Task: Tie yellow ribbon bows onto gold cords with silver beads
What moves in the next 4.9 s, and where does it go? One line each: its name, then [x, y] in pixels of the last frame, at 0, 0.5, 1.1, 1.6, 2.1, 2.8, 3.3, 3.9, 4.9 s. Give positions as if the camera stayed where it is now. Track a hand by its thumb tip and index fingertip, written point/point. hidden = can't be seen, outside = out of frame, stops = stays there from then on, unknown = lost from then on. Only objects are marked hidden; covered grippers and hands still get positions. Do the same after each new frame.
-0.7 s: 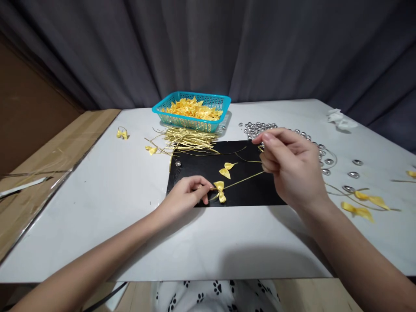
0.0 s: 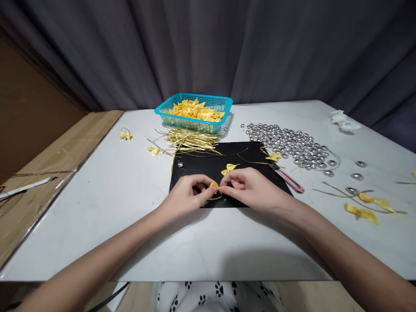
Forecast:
yellow ribbon bow with gold loop and silver bead: [215, 185] [214, 176] [214, 177] [212, 178] [211, 175] [212, 175] [207, 171] [213, 176] [204, 169]
needle with gold thread: [217, 195] [222, 194] [224, 186] [214, 191] [213, 183] [213, 182] [213, 181] hidden [208, 181]
left hand: [218, 188]/[217, 188] [212, 183]/[212, 184] [213, 183]/[211, 186] [208, 181]/[210, 183] [210, 179]/[211, 179] [214, 181]/[213, 182] [208, 173]/[207, 176] [215, 177]/[211, 178] [206, 169]/[204, 175]
right hand: [219, 188]/[224, 193] [228, 176]/[227, 185] [231, 175]/[238, 193] [217, 182]/[213, 190] [218, 184]/[217, 184] [215, 185]/[215, 188] [215, 185]/[217, 191] [212, 186]/[214, 194] [215, 187]/[212, 193]

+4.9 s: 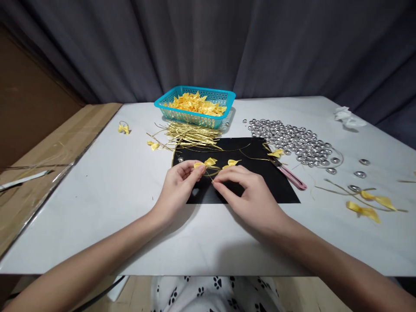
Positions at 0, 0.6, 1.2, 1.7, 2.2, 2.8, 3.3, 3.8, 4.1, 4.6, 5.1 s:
yellow ribbon bow with gold loop and silver bead: [205, 164] [209, 169] [224, 197] [221, 190] [221, 189] [213, 175] [214, 172] [214, 174] [215, 172] [213, 176] [223, 190]
needle with gold thread: [210, 177] [215, 178] [223, 191] [220, 197] [221, 196] [216, 184] [214, 179] [223, 173] [228, 169] [237, 163] [250, 166]
left hand: [208, 165]/[205, 171] [212, 169]/[210, 173] [226, 194]/[223, 202] [224, 189]/[222, 195] [223, 188]/[221, 193] [218, 176]/[216, 181] [216, 175]/[214, 174] [216, 175]/[217, 175] [217, 176]/[218, 173] [214, 173]/[215, 175] [223, 185]/[222, 192]
right hand: [217, 183]/[213, 189] [226, 179]/[222, 182] [225, 184]/[225, 191] [223, 181]/[224, 187] [222, 180]/[225, 187] [223, 181]/[221, 183] [218, 185]/[214, 181] [219, 181]/[217, 184] [220, 178]/[218, 182] [256, 149]/[256, 155] [286, 127]/[284, 133]

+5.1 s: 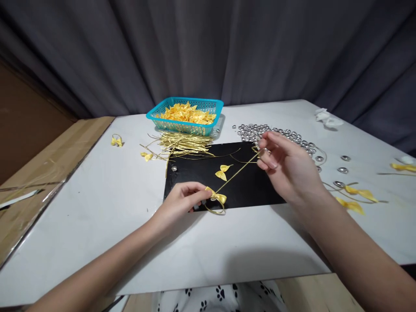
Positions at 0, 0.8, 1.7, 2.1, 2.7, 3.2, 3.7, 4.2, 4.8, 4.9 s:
yellow ribbon bow with gold loop and silver bead: [215, 196] [207, 182] [207, 182] [207, 182] [205, 181] [206, 181] [195, 173] [204, 183] [211, 190] [209, 188]
needle with gold thread: [239, 171] [206, 188] [213, 204] [213, 205] [209, 194] [207, 187] [201, 188] [210, 191] [212, 186] [210, 186]
left hand: [215, 191]/[215, 198] [208, 184]/[209, 187] [208, 184]/[209, 189] [206, 181]/[208, 188] [206, 182]/[207, 186] [206, 181]/[207, 186] [199, 175]/[198, 180] [205, 181]/[205, 187] [213, 188]/[212, 194] [211, 186]/[211, 192]
right hand: [266, 133]/[266, 139] [208, 187]/[211, 189] [205, 187]/[211, 193] [204, 187]/[211, 193] [204, 186]/[203, 191] [203, 189]/[207, 197] [202, 196]/[204, 201] [219, 184]/[217, 188] stops

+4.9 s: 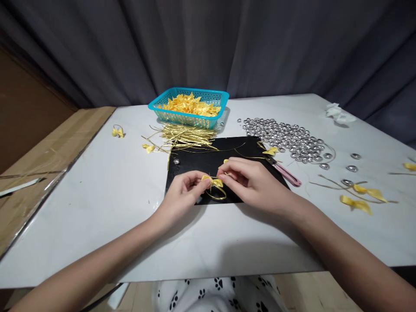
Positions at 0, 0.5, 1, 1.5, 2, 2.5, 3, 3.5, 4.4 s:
yellow ribbon bow with gold loop and silver bead: [213, 182] [208, 177] [210, 175] [210, 176] [211, 176] [211, 176] [211, 174] [210, 174] [205, 172]
needle with gold thread: [214, 179] [210, 174] [207, 169] hidden hidden hidden hidden [210, 171] [208, 182]
left hand: [214, 179]/[214, 186] [212, 177]/[212, 183] [213, 175]/[213, 177] [213, 176]/[213, 177] [214, 178]/[213, 177] [216, 180]/[212, 179] [210, 175]/[212, 176] [209, 176]/[210, 177] [206, 171]/[206, 173]
right hand: [221, 176]/[221, 181] [213, 189]/[214, 190] [215, 189]/[209, 184] [215, 188]/[210, 187] [215, 186]/[210, 186] [218, 184]/[211, 185] [211, 180]/[212, 183] [211, 177]/[213, 180] [214, 178]/[215, 183]

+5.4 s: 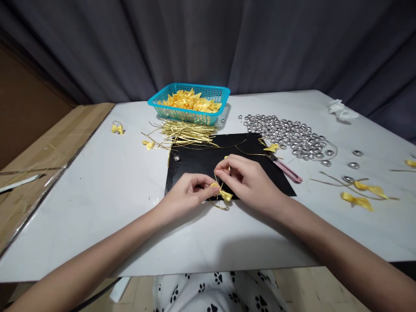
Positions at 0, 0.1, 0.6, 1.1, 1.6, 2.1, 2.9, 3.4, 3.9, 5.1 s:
yellow ribbon bow with gold loop and silver bead: [221, 192] [220, 191] [210, 172] [214, 172] [216, 175] [215, 175] [220, 184] [215, 180] hidden [220, 185]
needle with gold thread: [218, 181] [218, 181] [207, 166] [208, 165] [210, 166] [221, 184] [219, 177] [220, 193] hidden [220, 175]
left hand: [222, 187]/[222, 195] [222, 187]/[222, 193] [213, 171]/[213, 176] [214, 173]/[215, 174] [214, 172]/[215, 176] [216, 175]/[215, 175] [219, 184]/[219, 186] [219, 181]/[217, 184] [212, 189]/[213, 196] [219, 184]/[217, 188]
right hand: [219, 172]/[219, 177] [218, 172]/[219, 178] [215, 184]/[211, 180] [221, 183]/[212, 180] [215, 187]/[217, 197] [218, 172]/[219, 169] [215, 165]/[218, 171] [210, 180]/[210, 179] [211, 186]/[207, 189] [219, 159]/[221, 166]

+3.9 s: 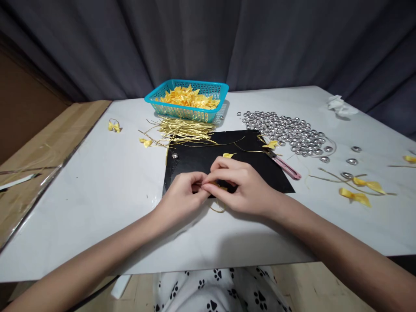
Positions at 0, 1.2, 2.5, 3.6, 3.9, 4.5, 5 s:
yellow ribbon bow with gold loop and silver bead: hidden [218, 182] [218, 181] [215, 181] [215, 181] [215, 181] [231, 195]
needle with gold thread: hidden [218, 172] [214, 163] [214, 170] [216, 173] [222, 161] [251, 156]
left hand: [211, 187]/[211, 194] [217, 181]/[216, 185] [217, 181]/[217, 184] [215, 178]/[213, 184] [214, 179]/[212, 184] [214, 178]/[214, 182] [228, 195]/[228, 197]
right hand: [210, 184]/[205, 186] [217, 156]/[219, 163] [211, 169]/[210, 176] [220, 142]/[223, 151] [219, 140]/[220, 148] [232, 130]/[235, 129] [261, 117]/[265, 117]

